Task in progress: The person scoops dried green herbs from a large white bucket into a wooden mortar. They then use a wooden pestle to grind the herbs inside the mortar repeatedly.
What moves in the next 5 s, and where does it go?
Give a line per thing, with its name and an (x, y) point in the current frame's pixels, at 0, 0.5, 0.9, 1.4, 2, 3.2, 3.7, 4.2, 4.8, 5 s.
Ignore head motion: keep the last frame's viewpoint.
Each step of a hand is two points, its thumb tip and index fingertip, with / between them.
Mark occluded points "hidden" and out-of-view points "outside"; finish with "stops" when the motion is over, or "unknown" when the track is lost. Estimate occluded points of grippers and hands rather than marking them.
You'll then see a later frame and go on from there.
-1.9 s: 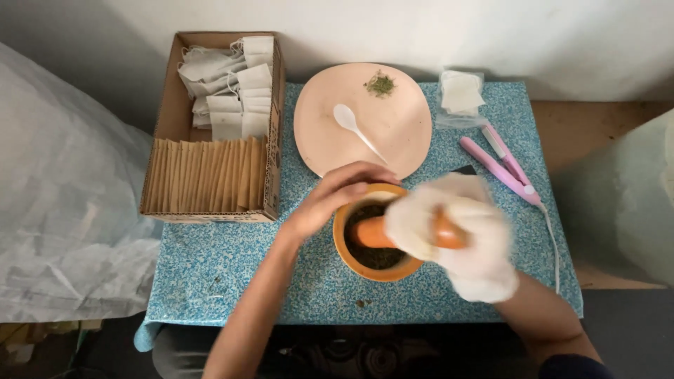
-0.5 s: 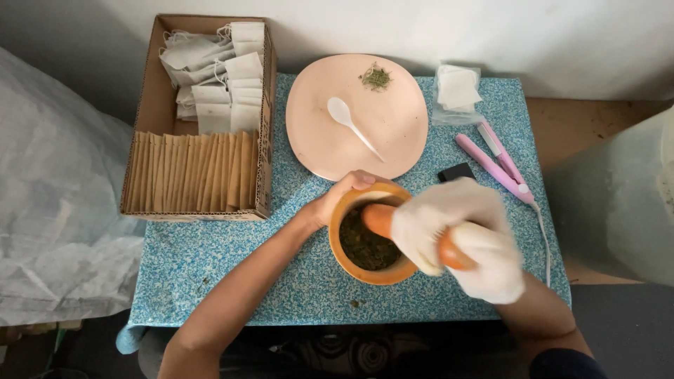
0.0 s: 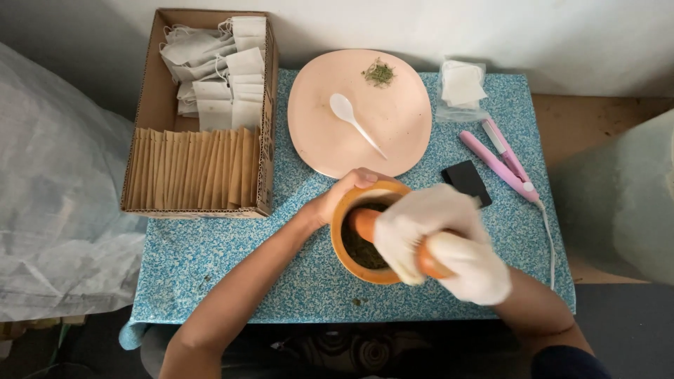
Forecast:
wooden pestle: (371, 226) (387, 226) (386, 223) (422, 238) (396, 222) (377, 233) (366, 251) (381, 248) (369, 245) (395, 253)
right hand: (412, 245)/(420, 284) (429, 258)/(432, 292) (414, 262)/(418, 295) (413, 229)/(426, 270) (423, 241)/(417, 290) (443, 202)/(434, 252) (412, 245)/(420, 284) (479, 246)/(449, 292) (427, 230)/(423, 277) (451, 260)/(466, 295)

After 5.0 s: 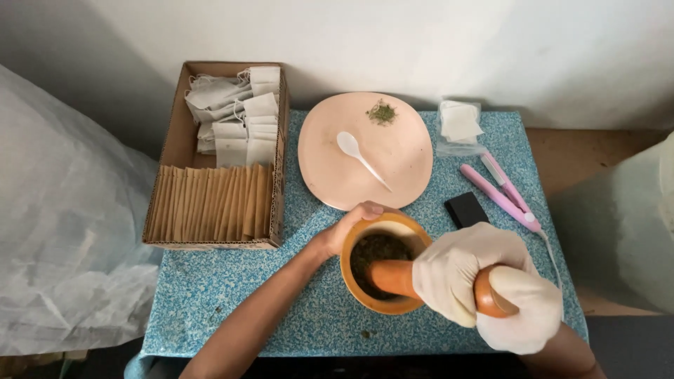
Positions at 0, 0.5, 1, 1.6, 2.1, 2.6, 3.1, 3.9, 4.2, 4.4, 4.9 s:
wooden pestle: (404, 278) (389, 266) (408, 272) (383, 262) (405, 272) (387, 268) (393, 264) (406, 268) (405, 276) (383, 274) (402, 284)
right hand: (455, 283)/(471, 316) (446, 244)/(441, 292) (478, 267)/(474, 310) (430, 243)/(441, 293) (465, 276)/(470, 317) (480, 270)/(483, 286) (447, 252)/(451, 302) (476, 269)/(472, 307) (463, 272)/(466, 311) (442, 257)/(430, 301) (454, 291)/(464, 322)

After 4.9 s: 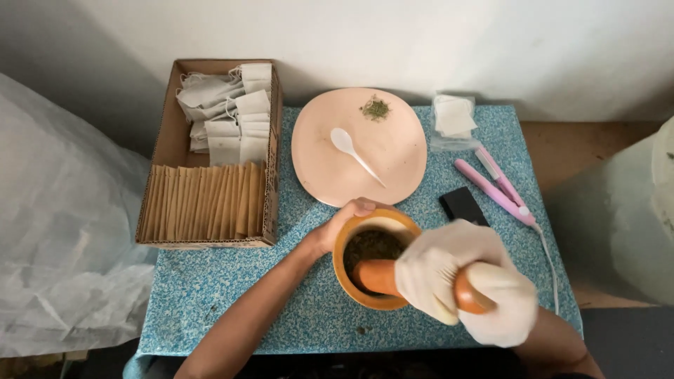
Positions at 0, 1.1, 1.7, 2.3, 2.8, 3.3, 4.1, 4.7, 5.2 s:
wooden pestle: (388, 277) (380, 262) (389, 262) (363, 255) (383, 265) (368, 254) (373, 259) (363, 259) (377, 269)
right hand: (437, 283)/(449, 315) (434, 275)/(435, 298) (475, 296)/(449, 336) (415, 262)/(412, 304) (443, 282)/(442, 324) (418, 268)/(428, 305) (419, 275)/(428, 316) (413, 270)/(414, 310) (443, 286)/(437, 332)

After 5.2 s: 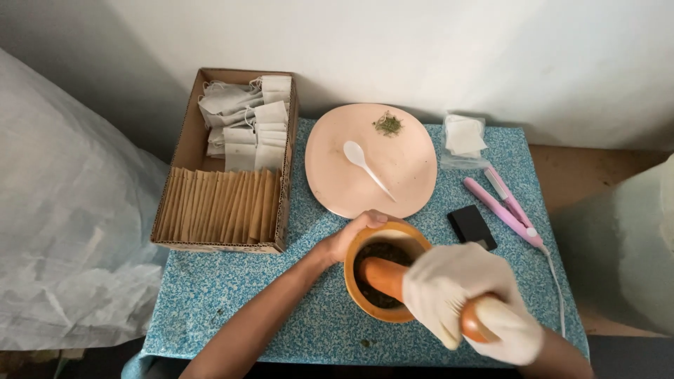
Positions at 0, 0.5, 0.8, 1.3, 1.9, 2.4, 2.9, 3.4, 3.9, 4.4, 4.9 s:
wooden pestle: (395, 280) (379, 272) (392, 278) (379, 270) (378, 272) (394, 276) (394, 278) (383, 270) (399, 264) (383, 266) (406, 277)
right hand: (462, 299)/(450, 345) (427, 286)/(436, 332) (460, 299)/(445, 342) (435, 289)/(427, 327) (424, 285)/(435, 323) (446, 292)/(450, 337) (455, 293)/(442, 337) (427, 281)/(431, 319) (447, 285)/(453, 314) (435, 273)/(429, 313) (471, 291)/(466, 335)

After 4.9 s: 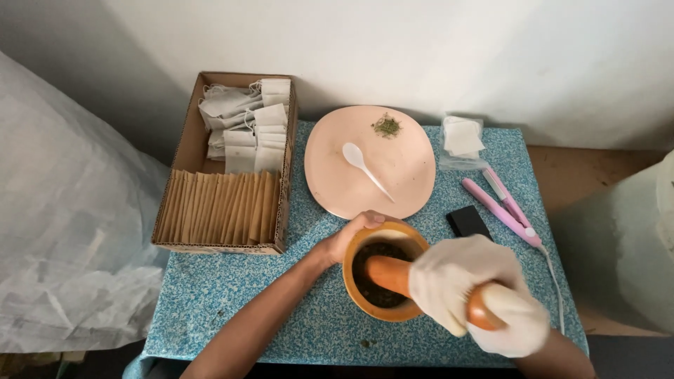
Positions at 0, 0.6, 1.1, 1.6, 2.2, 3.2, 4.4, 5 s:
wooden pestle: (401, 276) (379, 285) (394, 280) (378, 272) (394, 274) (403, 274) (377, 271) (377, 277)
right hand: (463, 287)/(460, 332) (432, 289)/(426, 330) (451, 285)/(451, 319) (440, 262)/(428, 306) (440, 280)/(441, 319) (461, 280)/(458, 317) (419, 273)/(422, 304) (436, 278)/(436, 320)

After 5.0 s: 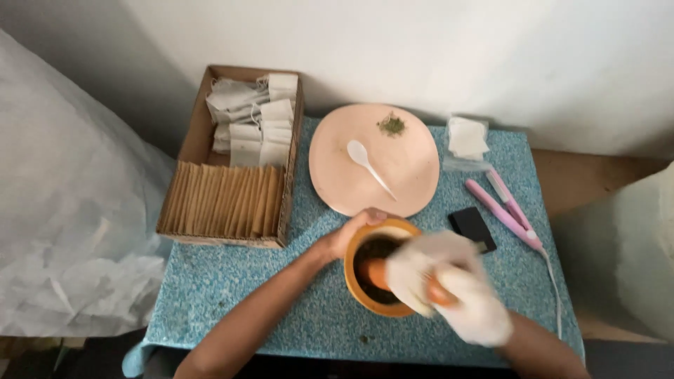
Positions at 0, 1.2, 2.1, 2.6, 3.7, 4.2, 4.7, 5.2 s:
wooden pestle: (381, 274) (401, 285) (387, 264) (391, 261) (406, 271) (384, 260) (393, 265) (395, 266)
left hand: (385, 218)/(415, 233) (363, 233)/(411, 232) (358, 233)/(410, 230) stops
right hand: (440, 276)/(438, 318) (380, 326)/(361, 296) (438, 245)/(438, 287) (438, 245)/(455, 282) (534, 268)/(479, 293) (420, 254)/(435, 292) (437, 254)/(459, 290) (436, 262)/(448, 302)

